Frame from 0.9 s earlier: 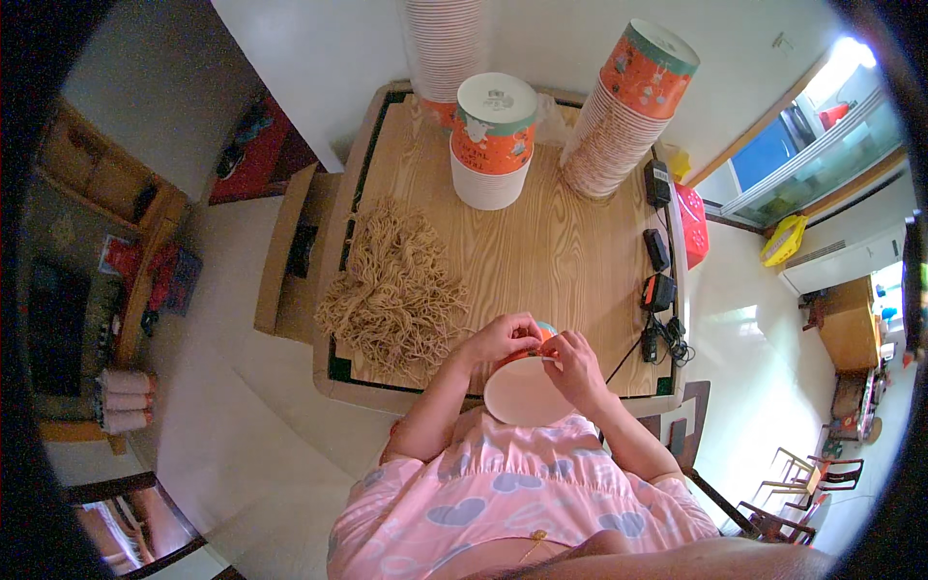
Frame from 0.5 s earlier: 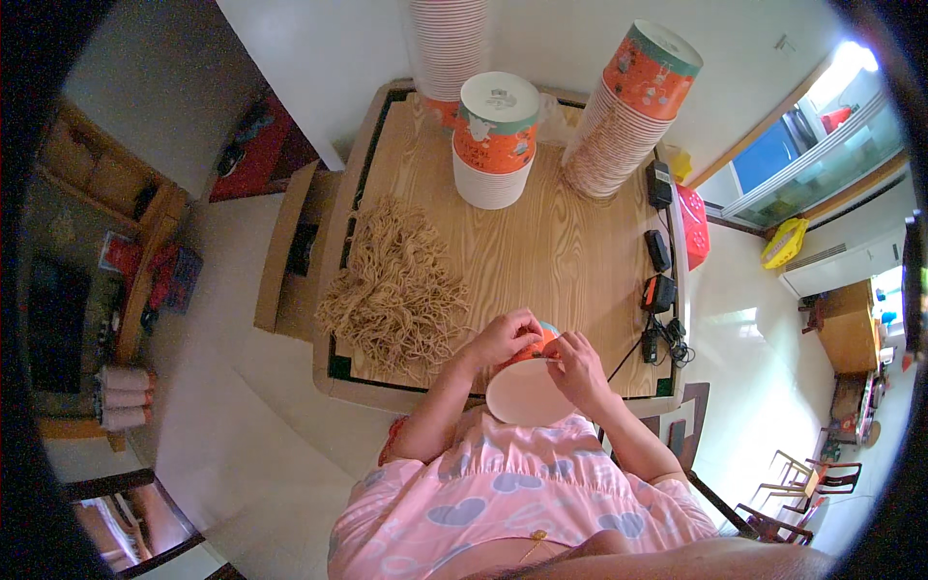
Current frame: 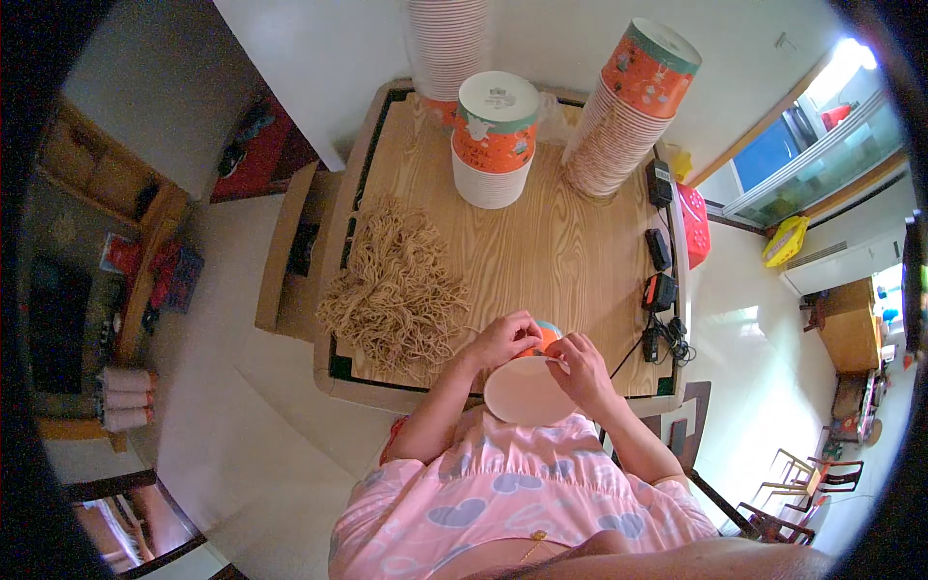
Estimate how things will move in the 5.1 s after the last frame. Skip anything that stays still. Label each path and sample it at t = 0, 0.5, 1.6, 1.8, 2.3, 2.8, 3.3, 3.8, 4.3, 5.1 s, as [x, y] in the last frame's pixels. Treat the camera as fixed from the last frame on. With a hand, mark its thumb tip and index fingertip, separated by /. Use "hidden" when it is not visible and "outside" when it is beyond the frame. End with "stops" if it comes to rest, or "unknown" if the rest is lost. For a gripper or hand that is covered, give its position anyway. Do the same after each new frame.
orange and teal printed paper bucket: [529, 377] [548, 324] [530, 345] [532, 335] [543, 344] [543, 344] [543, 344] [567, 283] [547, 299] [529, 300]
tan twine handle: [541, 355] [542, 386] [535, 396] [539, 389] [551, 367] [568, 335] [550, 329] [555, 363] [531, 348] [538, 339]
left hand: [537, 343]/[534, 338] [516, 294]/[506, 278] [497, 316]/[502, 303] [511, 298]/[517, 289] [551, 321]/[554, 296] [558, 340]/[554, 333] [551, 328]/[547, 330] [551, 364]/[545, 366] [523, 345]/[522, 349] [524, 335]/[525, 334]
right hand: [554, 364]/[555, 352] [590, 326]/[596, 310] [590, 274]/[592, 276] [630, 330]/[643, 314] [590, 349]/[599, 333] [582, 327]/[590, 309] [586, 297]/[595, 288] [590, 332]/[591, 334] [580, 347]/[581, 349] [563, 350]/[554, 339]

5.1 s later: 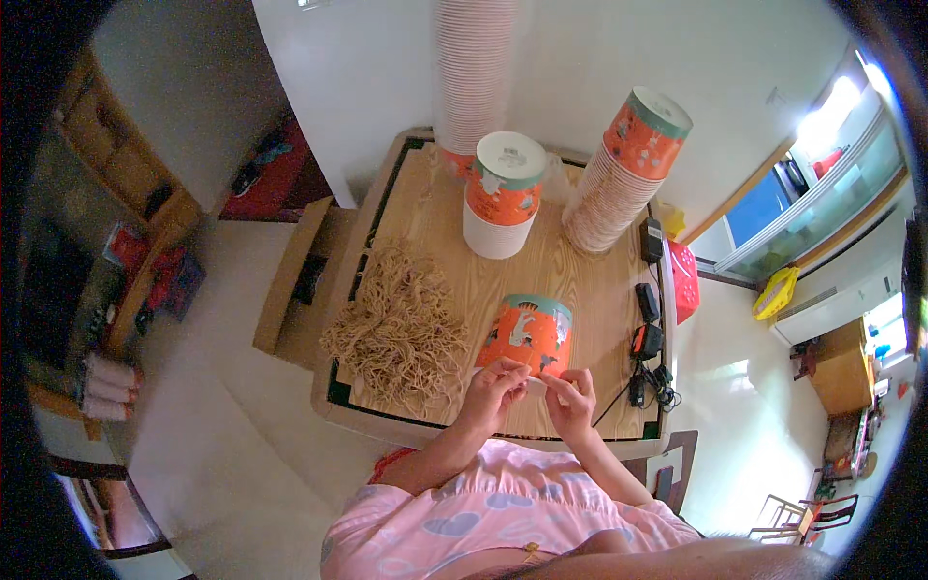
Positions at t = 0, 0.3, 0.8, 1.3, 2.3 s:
orange and teal printed paper bucket: [526, 339] [525, 345] [522, 351] [513, 368] [514, 387]
left hand: [520, 370]/[521, 370] [520, 372]/[523, 370] [526, 375]/[527, 374] [528, 374]/[529, 372] [538, 363]/[534, 362]

